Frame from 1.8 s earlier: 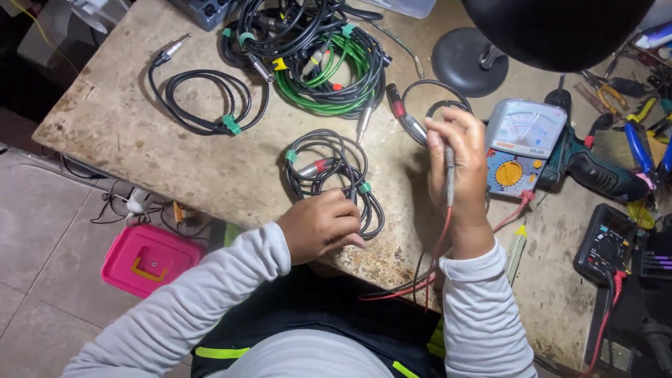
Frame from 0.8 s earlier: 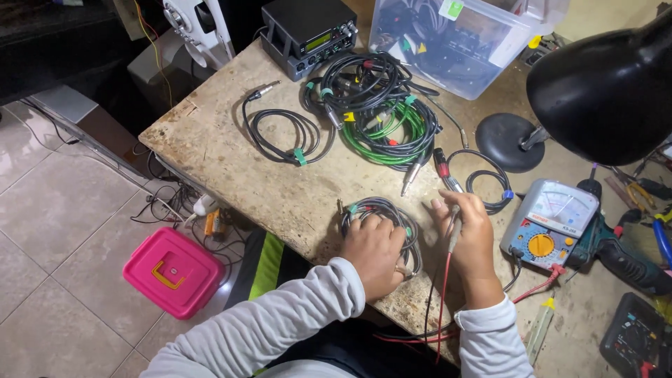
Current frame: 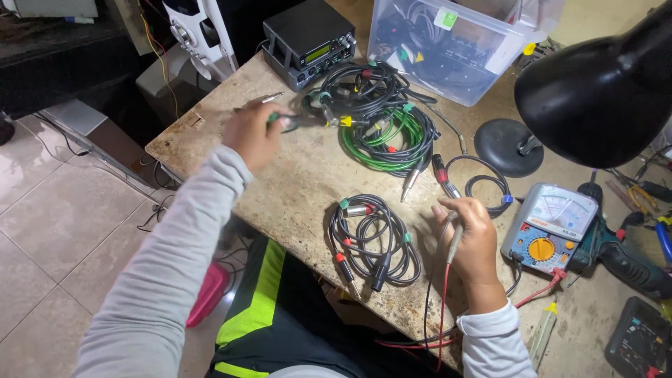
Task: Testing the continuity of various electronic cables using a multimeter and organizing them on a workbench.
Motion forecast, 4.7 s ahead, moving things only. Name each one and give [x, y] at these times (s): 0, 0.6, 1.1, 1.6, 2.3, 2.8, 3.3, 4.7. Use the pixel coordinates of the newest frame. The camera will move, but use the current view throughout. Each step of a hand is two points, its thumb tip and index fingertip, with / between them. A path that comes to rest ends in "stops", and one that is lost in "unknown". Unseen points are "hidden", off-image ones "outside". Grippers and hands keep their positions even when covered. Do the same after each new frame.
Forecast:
short black jack cable with yellow tag: [289, 120] [247, 119] [213, 152] [246, 166] [246, 166] [246, 166] [246, 166] hidden
large black cable coil with red tag: [359, 90] [359, 90] [359, 90] [357, 94] [349, 60] [356, 71] [219, 87] [228, 147]
multimeter probe with red lead: [455, 240] [454, 240] [457, 242] [463, 244] stops
multimeter probe with black lead: [444, 226] [444, 227] [444, 231] [452, 229] [455, 229] stops
left hand: [283, 126]/[286, 116] [235, 62]/[238, 76] [195, 116]/[180, 117] [323, 90]/[320, 87] [360, 38]/[357, 42] outside/[367, 17] [237, 89]/[228, 87] [381, 72]/[378, 60]
right hand: [433, 209]/[438, 202] [436, 212]/[440, 205] [438, 212]/[443, 203] [448, 208]/[451, 202] [451, 211]/[454, 204] stops

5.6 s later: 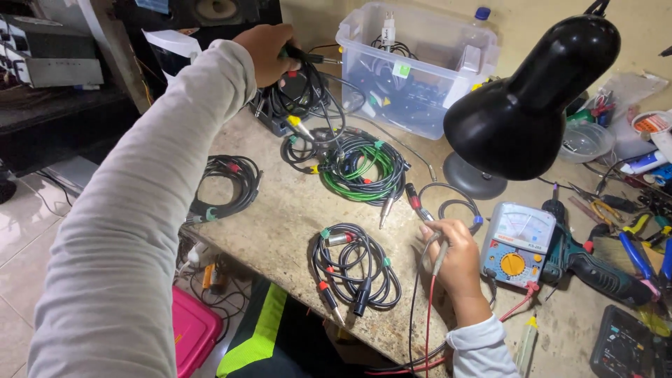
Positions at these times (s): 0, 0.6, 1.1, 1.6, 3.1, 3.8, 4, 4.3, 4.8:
black cable with red and yellow tags: [294, 92] [226, 120] [213, 85] [226, 114] [194, 105] [214, 129] [217, 176] [221, 171] [207, 181]
thin black cable with green tie: [320, 110] [238, 119] [236, 88] [248, 118] [264, 141] stops
multimeter probe with red lead: [440, 257] [441, 255] [441, 253] [439, 253] [442, 254] [443, 253] [443, 254] [444, 258] [457, 257]
multimeter probe with black lead: [429, 244] [430, 243] [430, 242] [428, 241] [429, 244] [430, 244] [430, 244] [432, 247] [451, 239]
left hand: [296, 63]/[294, 50] [225, 102]/[213, 80] [207, 71]/[214, 44] [230, 89]/[226, 83] [210, 50]/[224, 71] [208, 87]/[218, 93] [203, 166]/[190, 156] [207, 149]/[195, 110] [183, 137]/[184, 145]
right hand: [423, 232]/[426, 226] [422, 230]/[425, 225] [421, 232]/[425, 226] [421, 231]/[424, 225] [423, 232]/[425, 227] [424, 230]/[426, 225] [422, 229]/[426, 225] [424, 229]/[428, 225] [438, 220]/[435, 211]

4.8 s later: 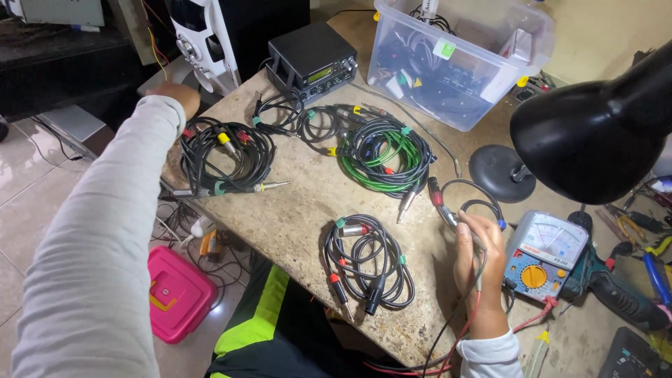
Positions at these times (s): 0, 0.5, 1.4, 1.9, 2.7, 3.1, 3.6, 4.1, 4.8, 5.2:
thin black cable with green tie: [277, 113] [285, 115] [465, 203] [465, 201] [456, 174] [456, 185] [462, 196] stops
multimeter probe with red lead: [479, 268] [486, 262] [490, 263] [473, 261] [507, 271] [511, 269] [510, 270] stops
multimeter probe with black lead: [475, 247] [480, 241] [492, 246] [459, 208] [409, 188] [415, 197] [421, 204] [423, 209] [427, 214] [424, 217]
left hand: [187, 99]/[188, 108] [270, 105]/[262, 104] [446, 166]/[463, 162] [450, 177]/[460, 180] [405, 141]/[424, 148] [416, 150]/[431, 159] [421, 154]/[436, 160] [425, 158]/[437, 163] [425, 160]/[435, 170] [427, 164]/[435, 175]
right hand: [463, 226]/[460, 214] [471, 228]/[469, 213] [485, 243]/[495, 232] [458, 230]/[463, 217] [490, 226]/[490, 228] [488, 225]/[485, 219] [486, 224]/[483, 220] [486, 226]/[484, 220] [493, 227]/[489, 223] [494, 228]/[489, 223]

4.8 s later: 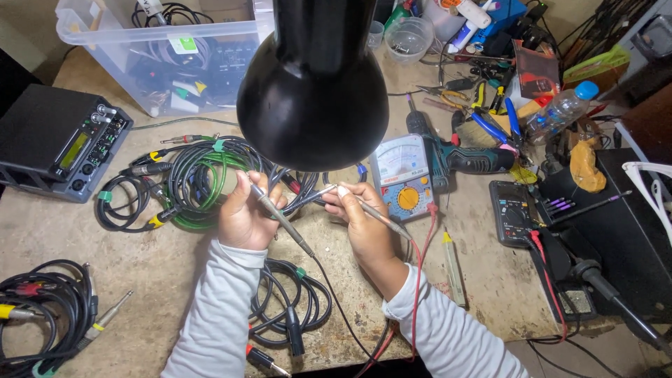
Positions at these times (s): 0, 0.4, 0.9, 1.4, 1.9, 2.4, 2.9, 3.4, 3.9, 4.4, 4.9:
thin black cable with green tie: [294, 190] [295, 190] [298, 190] [296, 189] [296, 190] [298, 189] [297, 190] [286, 179] [125, 215] outside outside
multimeter probe with red lead: [382, 218] [383, 217] [385, 217] [382, 215] [383, 215] [385, 216] [384, 216] [363, 240] [364, 226] [366, 226] [376, 221]
multimeter probe with black lead: [281, 219] [281, 225] [283, 225] [284, 222] [286, 225] [286, 226] [286, 226] [294, 211] [313, 194] [314, 191] [325, 185]
left hand: [239, 172]/[256, 175] [244, 174]/[260, 179] [259, 173]/[275, 179] [256, 171]/[274, 177] [265, 177]/[277, 182] [265, 176]/[278, 182] [264, 176]/[275, 181] [260, 171]/[268, 169] [104, 213]/[70, 204] [7, 350]/outside outside
right hand: [341, 189]/[339, 185] [343, 189]/[339, 186] [348, 186]/[343, 190] [348, 186]/[345, 189] [348, 185]/[346, 190] [346, 186]/[343, 191] [344, 188]/[341, 191] [323, 207]/[312, 206] [320, 210]/[329, 203] [322, 207]/[332, 205] [330, 199]/[338, 194]

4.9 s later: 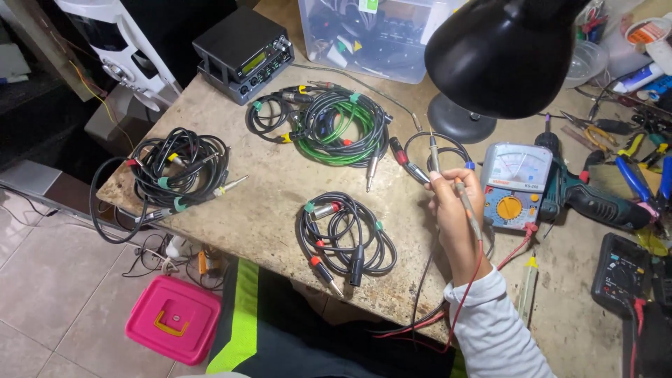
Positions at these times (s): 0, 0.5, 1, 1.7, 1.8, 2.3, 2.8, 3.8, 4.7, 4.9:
black XLR cable coil with yellow tags: [339, 124] [339, 124] [339, 124] [353, 124] [353, 124] [353, 126] [387, 40] [158, 174] [136, 181] [136, 181]
short black splitter cable with green tie: [272, 117] [272, 117] [272, 117] [272, 117] [272, 117] [272, 117] [272, 117] [272, 117] [257, 114] [254, 104]
left hand: [310, 236]/[312, 208] [341, 259]/[349, 241] [307, 152]/[319, 134] [349, 105]/[353, 98] [348, 97]/[351, 94] [343, 105]/[352, 95] outside/[328, 2] [152, 162]/[126, 155] [248, 110]/[247, 97] [251, 92]/[248, 72]

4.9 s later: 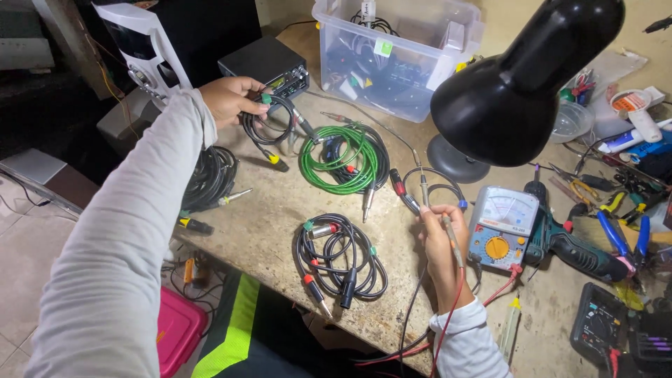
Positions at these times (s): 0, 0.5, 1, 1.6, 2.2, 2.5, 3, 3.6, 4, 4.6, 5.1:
short black splitter cable with green tie: [271, 122] [255, 130] [334, 146] [389, 161] [383, 186] [385, 186] [379, 191] [395, 218] [409, 220] [406, 219] [422, 214]
multimeter probe with red lead: [453, 240] [445, 242] [417, 247] [439, 250] [468, 252] [466, 250] [402, 251] [416, 274] stops
multimeter probe with black lead: [425, 193] [412, 205] [409, 216] [418, 222] [425, 217] [423, 217] [417, 235] hidden hidden hidden hidden
left hand: [269, 111]/[268, 93] [269, 107]/[279, 106] [336, 104]/[352, 106] [393, 120]/[405, 119] [393, 153]/[396, 149] [393, 160]/[397, 155] [386, 171]/[388, 168] [418, 193]/[421, 193] [434, 195]/[434, 196] [425, 193]/[421, 195] [421, 195]/[426, 193]
right hand: [424, 207]/[432, 206] [412, 216]/[417, 218] [404, 223]/[414, 219] [404, 220]/[403, 207] [432, 208]/[427, 202] [429, 209]/[426, 203] [414, 230]/[407, 213] [416, 219]/[412, 201] [423, 215]/[423, 199] [428, 211]/[421, 199] [447, 209]/[440, 195]

